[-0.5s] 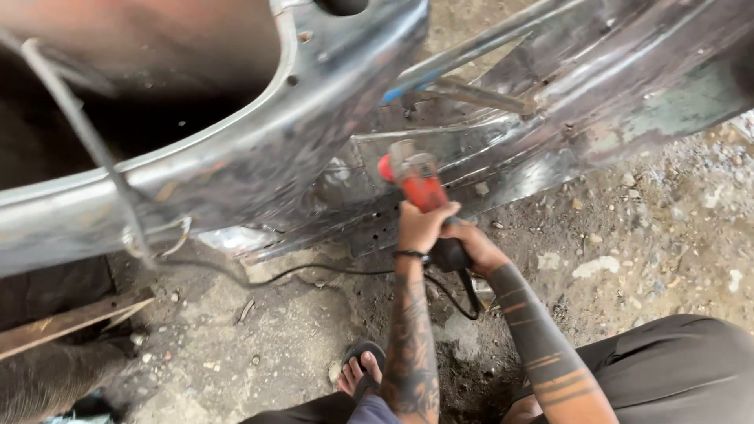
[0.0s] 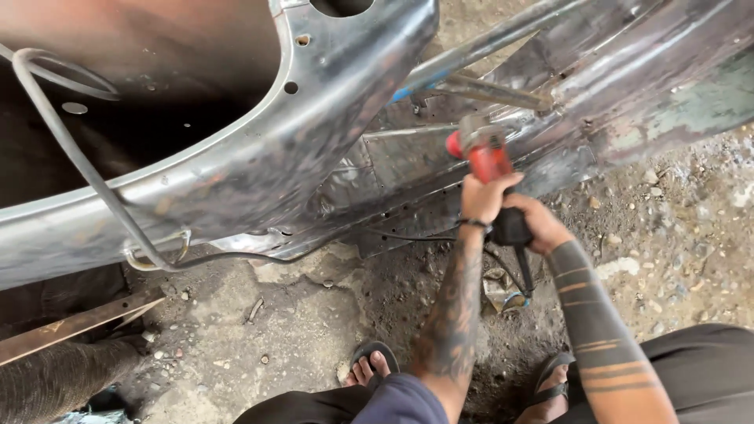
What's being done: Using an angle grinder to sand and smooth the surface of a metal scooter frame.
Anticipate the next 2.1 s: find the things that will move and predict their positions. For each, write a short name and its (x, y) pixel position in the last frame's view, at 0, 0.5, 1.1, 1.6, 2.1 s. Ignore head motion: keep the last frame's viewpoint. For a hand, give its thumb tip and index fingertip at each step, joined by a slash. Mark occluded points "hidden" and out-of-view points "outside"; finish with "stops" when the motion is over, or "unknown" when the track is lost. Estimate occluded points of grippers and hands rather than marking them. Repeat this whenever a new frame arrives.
red and black angle grinder: (494, 174) (483, 176) (429, 161) (408, 166) (414, 170)
left hand: (531, 173)/(506, 173) (510, 180)/(484, 178) (455, 159)/(431, 163) (425, 160)/(403, 166) (435, 164)/(416, 164)
right hand: (495, 203)/(490, 204) (484, 205)/(481, 209) (427, 185)/(426, 190) (416, 190)/(416, 196) (412, 194)/(411, 197)

